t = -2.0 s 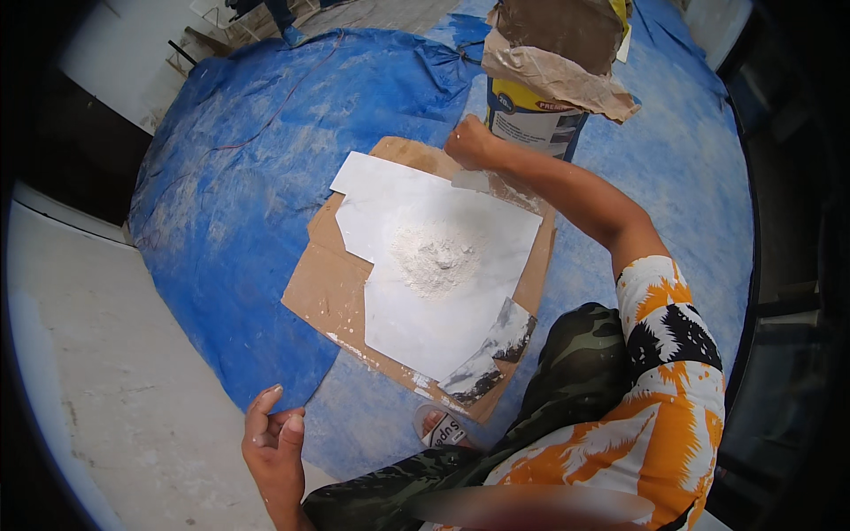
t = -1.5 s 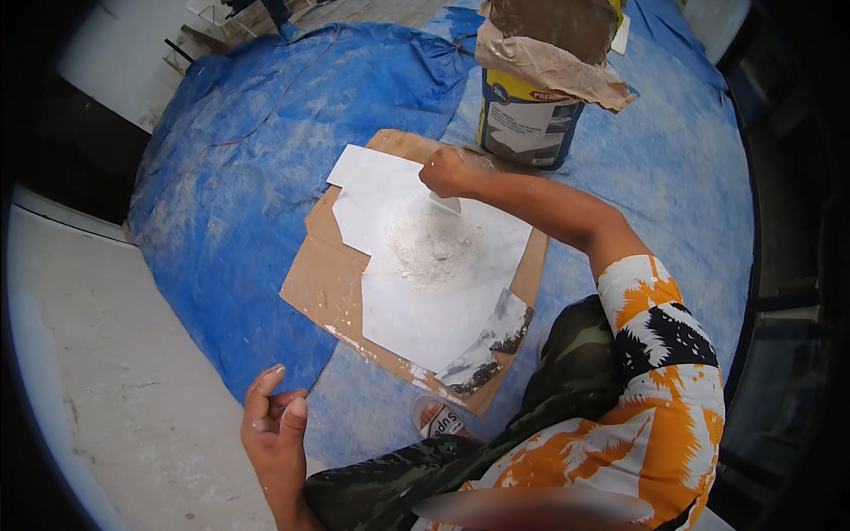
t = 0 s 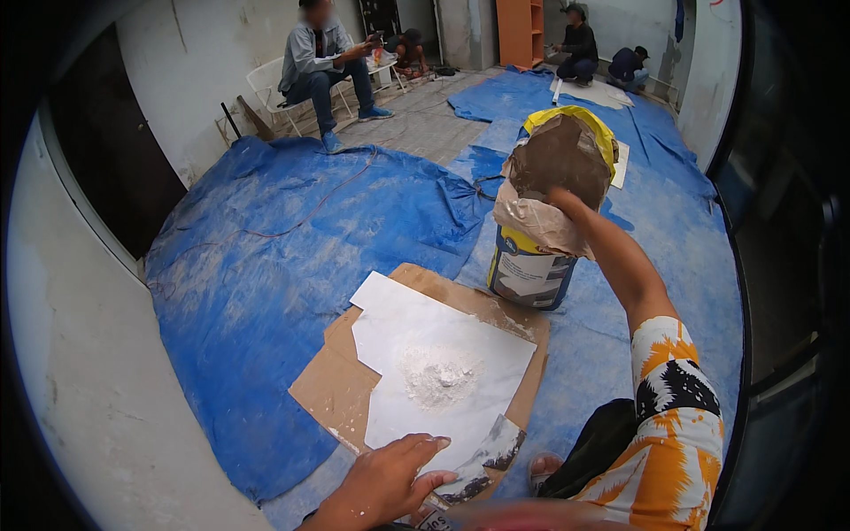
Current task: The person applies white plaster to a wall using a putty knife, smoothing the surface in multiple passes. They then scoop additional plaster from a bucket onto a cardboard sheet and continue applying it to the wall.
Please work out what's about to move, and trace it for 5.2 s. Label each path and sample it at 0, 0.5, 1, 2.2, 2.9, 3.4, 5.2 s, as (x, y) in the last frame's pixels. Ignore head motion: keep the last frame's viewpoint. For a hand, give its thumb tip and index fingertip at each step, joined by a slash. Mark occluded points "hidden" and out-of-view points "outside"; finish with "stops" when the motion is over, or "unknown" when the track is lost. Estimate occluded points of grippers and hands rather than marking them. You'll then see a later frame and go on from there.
small metal putty knife: hidden (546, 196) (569, 200) (412, 368) (576, 172) (558, 188) (553, 218)
left hand: (445, 475)/(442, 443) (459, 473)/(449, 441) (458, 511)/(445, 479) (403, 518)/(399, 499) (489, 475)/(485, 447) (531, 450)/(511, 433) (466, 515)/(458, 487)
right hand: (542, 209)/(547, 199) (561, 206)/(560, 200) (584, 211)/(587, 206) (424, 361)/(424, 360) (594, 177)/(592, 170) (572, 198)/(569, 197) (570, 235)/(569, 227)

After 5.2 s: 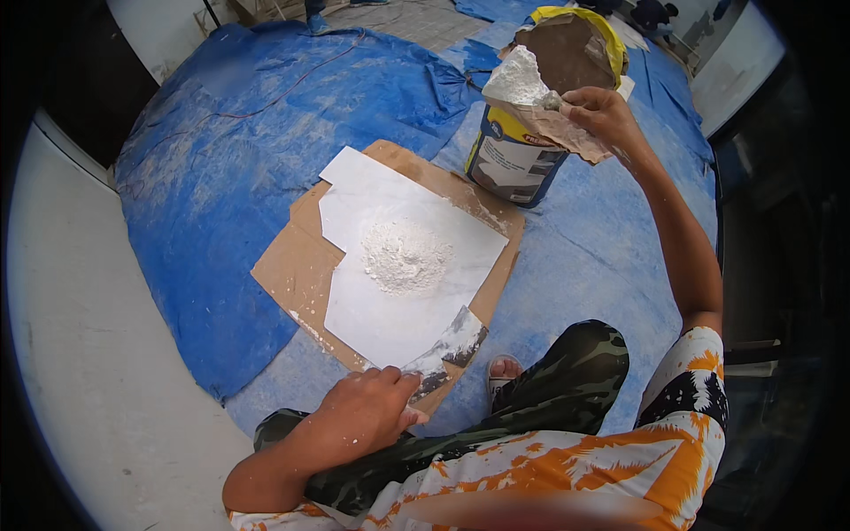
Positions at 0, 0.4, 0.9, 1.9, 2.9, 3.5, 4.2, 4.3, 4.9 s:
small metal putty knife: (538, 94) (410, 274) (385, 265) hidden (532, 85) (534, 89) (396, 262) (395, 260) (540, 86)
left hand: (416, 429)/(407, 392) (369, 453)/(361, 422) (356, 459)/(349, 429) (414, 430)/(396, 393) (419, 452)/(418, 414) (393, 441)/(384, 411) (377, 457)/(369, 429) (374, 455)/(367, 428) (406, 424)/(396, 394)
right hand: (556, 114)/(556, 108) (427, 276)/(429, 265) (399, 254)/(397, 250) (567, 103)/(566, 103) (541, 92)/(544, 90) (556, 103)/(551, 99) (411, 258)/(411, 253) (416, 258)/(414, 253) (559, 123)/(562, 103)

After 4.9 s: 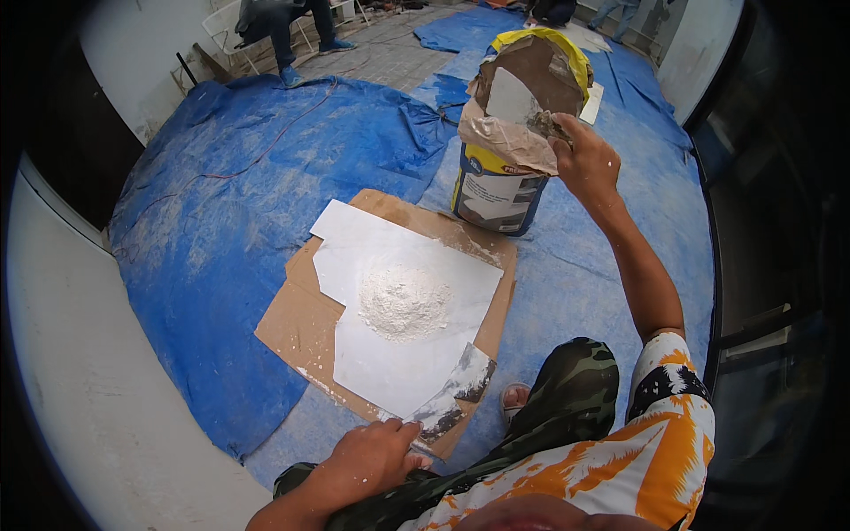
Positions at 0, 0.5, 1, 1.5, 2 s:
small metal putty knife: (529, 112) (526, 106) (524, 102) (522, 99) (555, 106)
left hand: (429, 462)/(416, 433) (421, 466)/(430, 428) (445, 457)/(459, 412) (462, 480)/(478, 428) (441, 517)/(450, 469)
right hand: (552, 147)/(553, 126) (556, 128)/(552, 123) (528, 124)/(531, 125) (533, 104)/(535, 102) (567, 116)/(564, 115)

